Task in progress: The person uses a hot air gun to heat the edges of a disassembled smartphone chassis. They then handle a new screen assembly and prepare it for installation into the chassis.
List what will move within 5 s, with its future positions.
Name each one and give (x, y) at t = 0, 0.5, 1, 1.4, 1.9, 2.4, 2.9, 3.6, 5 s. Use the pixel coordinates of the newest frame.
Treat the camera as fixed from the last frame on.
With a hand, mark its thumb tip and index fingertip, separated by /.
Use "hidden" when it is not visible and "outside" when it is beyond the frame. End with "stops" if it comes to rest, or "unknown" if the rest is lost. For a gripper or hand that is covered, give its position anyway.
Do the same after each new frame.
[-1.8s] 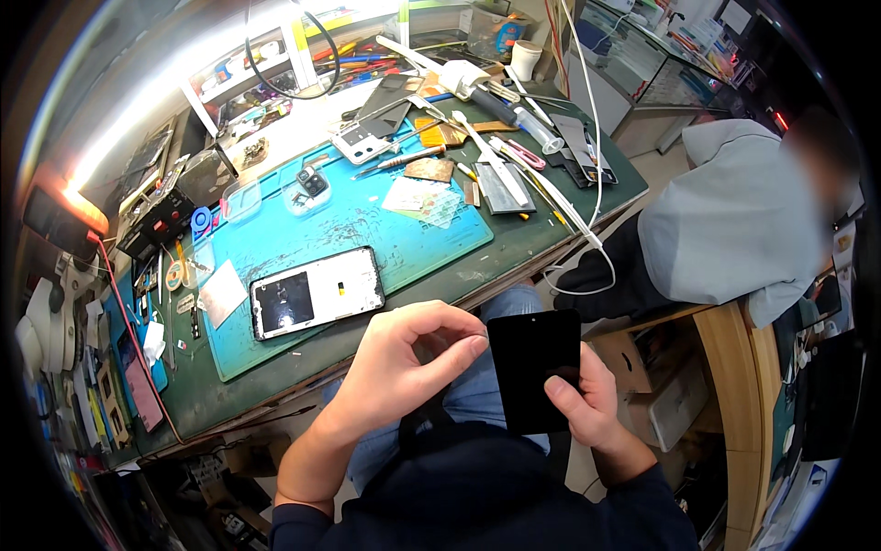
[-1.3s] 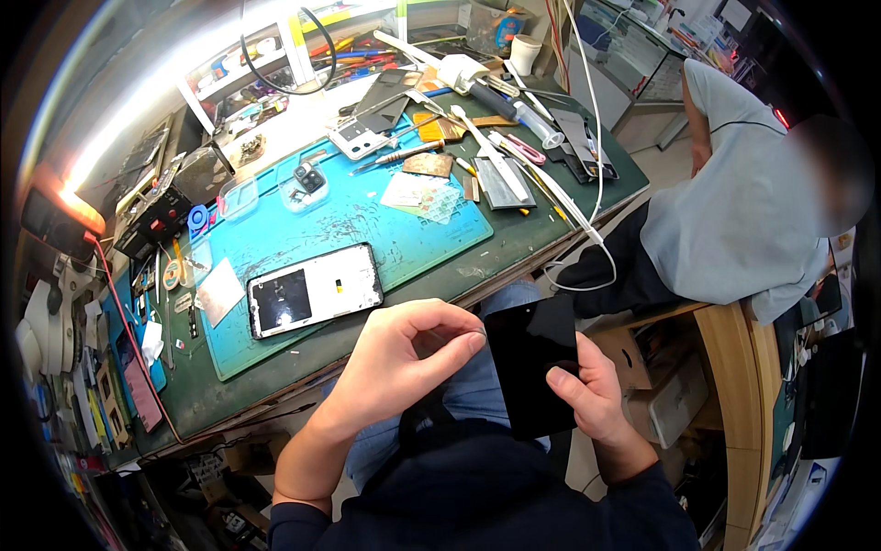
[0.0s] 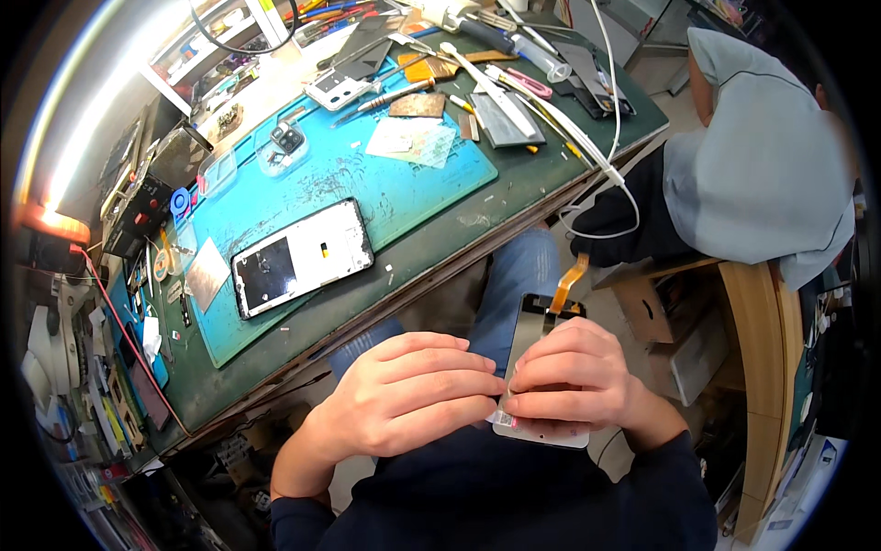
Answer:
black phone screen assembly with orange flex cable: (545, 372) (526, 388) (528, 378) (530, 374) (566, 364) (612, 330) (637, 324) (649, 314) (594, 230)
left hand: (480, 402)/(490, 400) (469, 421)/(477, 417) (466, 418)/(475, 413) (468, 413)/(474, 410) (443, 329)/(458, 318) (431, 260)/(435, 257) (487, 201)/(490, 202) (572, 318)/(591, 321) (282, 331)/(226, 231)
right hand: (518, 406)/(514, 404) (508, 420)/(501, 423) (510, 408)/(499, 418) (513, 402)/(501, 417) (544, 394)/(536, 404) (588, 348)/(602, 344) (613, 328)/(620, 313) (663, 310)/(666, 267) (609, 311)/(553, 212)

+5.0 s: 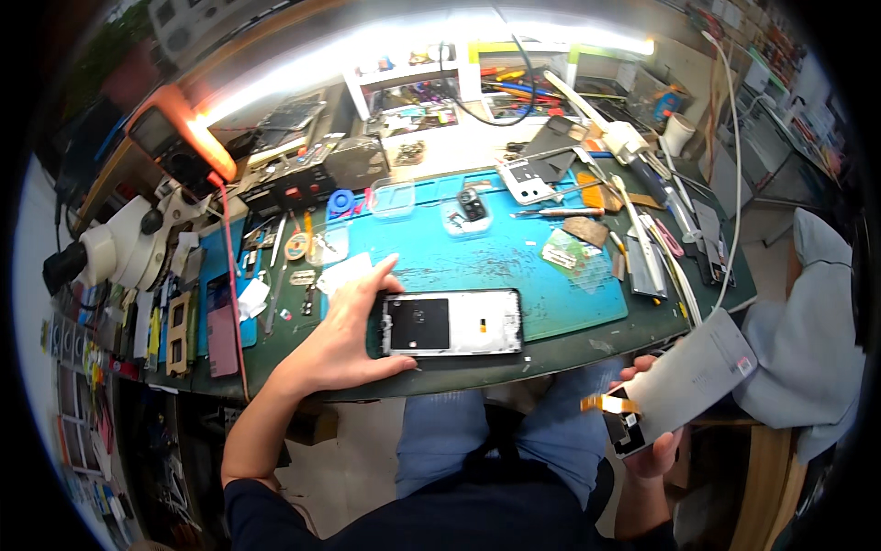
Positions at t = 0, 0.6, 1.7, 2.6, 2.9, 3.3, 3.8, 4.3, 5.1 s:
black phone screen assembly with orange flex cable: (681, 382) (672, 346) (540, 294) (455, 286) (444, 285) (444, 288) (445, 292) (446, 294) (450, 299)
disassembled smartphone chassis: (452, 324) (434, 293) (442, 295) (432, 293) (430, 299) (432, 301) (436, 304) (440, 305) (443, 310)
left hand: (399, 362)/(392, 258) (422, 342)/(423, 225) (420, 329)/(434, 225) (422, 324)/(430, 237) (410, 317)/(445, 240) (417, 318)/(449, 231) (419, 322)/(446, 227) (424, 324)/(445, 229) (425, 335)/(444, 231)
right hand: (672, 442)/(655, 356) (674, 410)/(652, 311) (523, 382)/(547, 271) (481, 383)/(477, 282) (473, 381)/(468, 279) (474, 375)/(470, 283) (472, 376)/(465, 286) (471, 376)/(463, 289) (473, 375)/(463, 293)

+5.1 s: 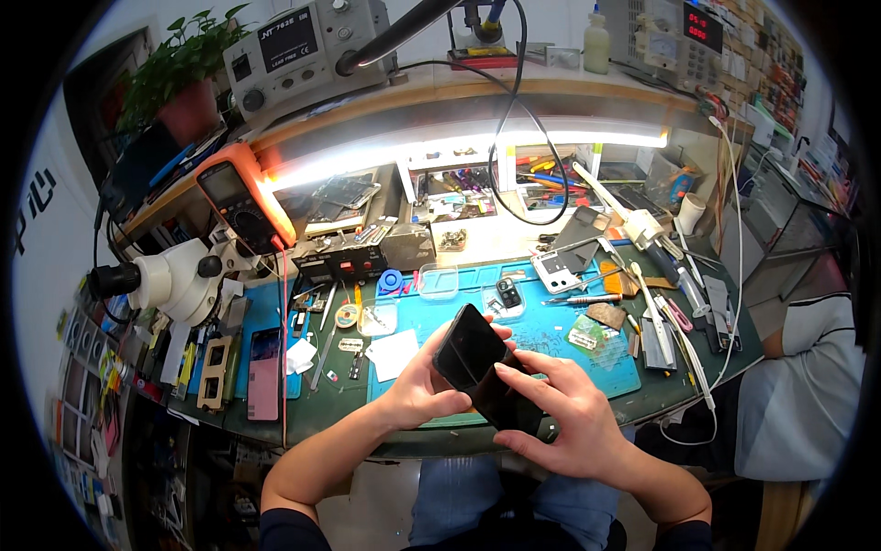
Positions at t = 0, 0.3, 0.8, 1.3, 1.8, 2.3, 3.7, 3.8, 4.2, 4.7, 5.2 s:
black phone screen assembly with orange flex cable: (491, 375) (490, 374) (484, 375) (476, 373) (469, 369) (517, 336) (509, 392) (506, 391) (511, 387) stops
disassembled smartphone chassis: (483, 383) (483, 382) (479, 382) (474, 376) (468, 372) (515, 340) (509, 395) (506, 394) (511, 391) stops
left hand: (470, 402)/(487, 317) (470, 404)/(486, 317) (468, 407)/(485, 317) (425, 361)/(475, 303) (410, 337)/(472, 300) (404, 314)/(423, 302) (504, 412)/(521, 371) (500, 404)/(520, 358) (504, 403)/(530, 359) (499, 398)/(507, 354) (505, 384)/(525, 323)
right hand: (506, 437)/(503, 370) (504, 438)/(502, 370) (502, 440)/(500, 372) (538, 386)/(535, 346) (508, 403)/(489, 401) (534, 379)/(522, 362) (617, 389)/(611, 364) (630, 385)/(626, 359) (666, 361)/(670, 335) (658, 315)/(658, 311) (696, 274)/(696, 272)

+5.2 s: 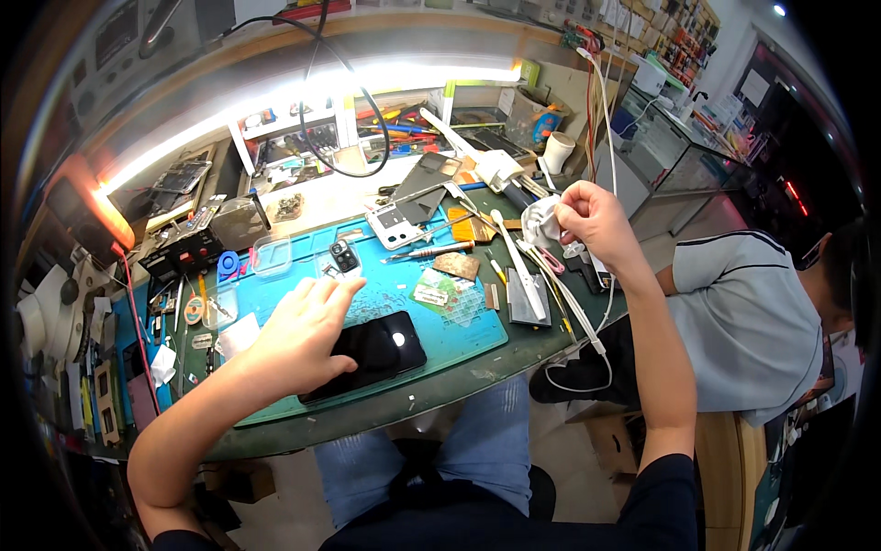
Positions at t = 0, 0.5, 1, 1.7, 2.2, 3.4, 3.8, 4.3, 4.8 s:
crumpled white cleaning cloth: (541, 219) (382, 361) (486, 344) (474, 366) (416, 409) (415, 421) (415, 420) (456, 397) (466, 331)
small translucent squeeze bottle: hidden hidden hidden (285, 303) (346, 403) (348, 415) (348, 413) (286, 298) (286, 304)
left hand: (352, 358)/(358, 289) (379, 363)/(387, 354) (335, 336)/(343, 322) (291, 319)/(288, 277) (391, 420)/(374, 391) (321, 429)/(350, 390) (320, 426)/(349, 388) (295, 319)/(283, 280) (306, 366)/(297, 326)
right hand: (558, 213)/(558, 210) (403, 383)/(391, 368) (493, 352)/(492, 343) (476, 348)/(456, 338) (415, 414)/(417, 391) (418, 405)/(398, 399) (417, 405)/(397, 398) (458, 391)/(440, 380) (468, 331)/(460, 317)

